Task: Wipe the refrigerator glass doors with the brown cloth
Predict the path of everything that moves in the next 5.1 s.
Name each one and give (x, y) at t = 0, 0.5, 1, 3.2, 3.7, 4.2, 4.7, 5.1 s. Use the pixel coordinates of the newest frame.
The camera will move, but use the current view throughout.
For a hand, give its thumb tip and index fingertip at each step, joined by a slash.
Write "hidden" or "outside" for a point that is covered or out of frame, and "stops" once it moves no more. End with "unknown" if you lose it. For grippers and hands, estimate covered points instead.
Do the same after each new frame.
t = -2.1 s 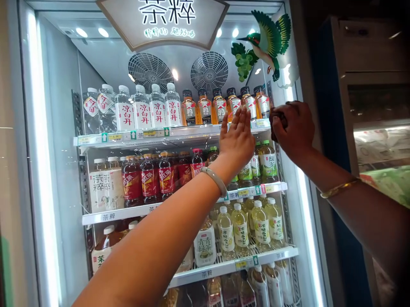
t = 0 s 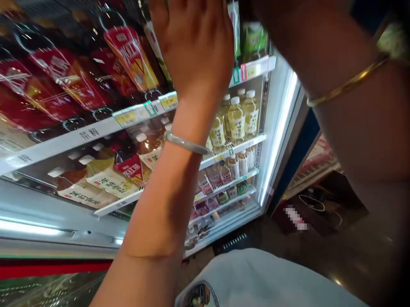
brown cloth: hidden hidden hidden hidden (14, 149) outside outside outside

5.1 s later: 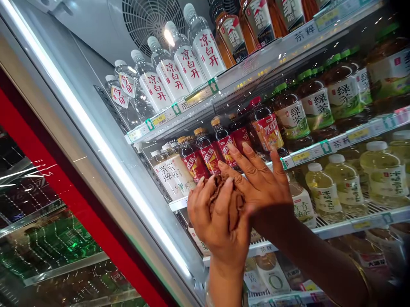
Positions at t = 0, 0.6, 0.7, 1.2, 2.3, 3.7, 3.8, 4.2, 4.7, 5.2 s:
brown cloth: (225, 200) (208, 187) (208, 186) (203, 182) (206, 206) (222, 240) (216, 230) (210, 242) (219, 245) (221, 236)
left hand: (238, 202)/(227, 185) (207, 188)/(199, 176) (208, 188)/(201, 174) (205, 181)/(199, 174) (207, 206)/(199, 196) (221, 240)/(217, 233) (216, 234)/(210, 227) (206, 242)/(201, 234) (218, 242)/(215, 236) (222, 236)/(217, 229)
right hand: (231, 187)/(222, 164) (231, 186)/(224, 163) (231, 188)/(224, 165) (231, 193)/(223, 171) (239, 212)/(230, 194) (247, 228)/(236, 213) (247, 229)/(236, 214) (252, 237)/(245, 217) (252, 232)/(242, 214) (251, 231)/(242, 213)

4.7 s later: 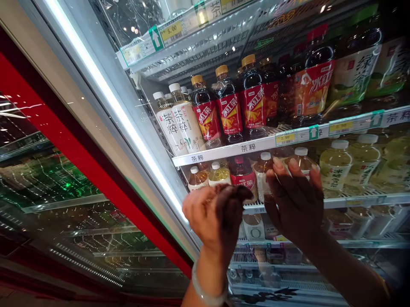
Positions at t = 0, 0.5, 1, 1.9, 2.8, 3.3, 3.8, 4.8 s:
brown cloth: (233, 200) (239, 191) (251, 195) (287, 209) (315, 206) (319, 209) (321, 208) (372, 207)
left hand: (231, 197)/(230, 191) (238, 192)/(236, 184) (246, 195)/(248, 188) (286, 209)/(289, 202) (315, 203)/(321, 198) (321, 205)/(324, 199) (327, 206)/(329, 198) (388, 206)/(380, 197)
right hand: (267, 193)/(269, 172) (266, 192)/(267, 171) (279, 188)/(276, 169) (296, 193)/(291, 172) (329, 193)/(329, 171) (335, 197)/(356, 174) (334, 198)/(340, 174) (384, 191)/(388, 163)

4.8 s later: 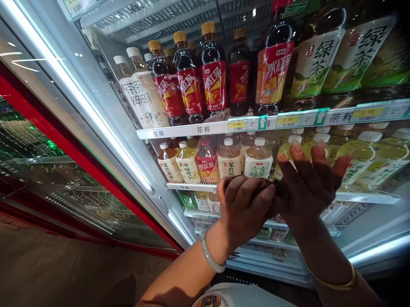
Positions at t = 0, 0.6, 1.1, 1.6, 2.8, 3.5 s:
brown cloth: (266, 192) (294, 182) (311, 183) (353, 172) (408, 187) outside
left hand: (276, 193)/(274, 185) (300, 179)/(303, 170) (312, 184)/(313, 177) (353, 171)/(363, 160) outside outside
right hand: (277, 180)/(281, 157) (305, 170)/(338, 142) (353, 167)/(397, 128) (353, 170)/(404, 139) (393, 169)/outside outside

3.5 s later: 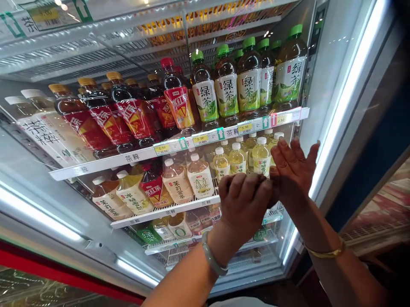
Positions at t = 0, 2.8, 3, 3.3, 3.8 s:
brown cloth: (269, 186) hidden (366, 161) (328, 164) (322, 165)

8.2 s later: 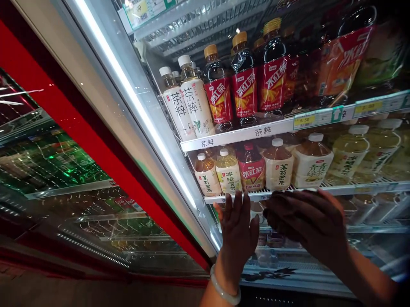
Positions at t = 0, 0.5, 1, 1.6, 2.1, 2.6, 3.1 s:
brown cloth: (281, 213) (261, 214) (263, 210) (247, 195) (243, 208) (248, 204) (210, 208)
left hand: (248, 214)/(245, 195) (232, 205)/(227, 191) (233, 206)/(228, 191) (222, 213)/(217, 198) (219, 219)/(215, 208) (219, 220)/(212, 208) (201, 223)/(192, 210)
right hand: (277, 212)/(275, 211) (262, 211)/(257, 209) (260, 212)/(255, 208) (240, 202)/(240, 195) (237, 213)/(235, 212) (242, 208)/(237, 202) (215, 210)/(205, 210)

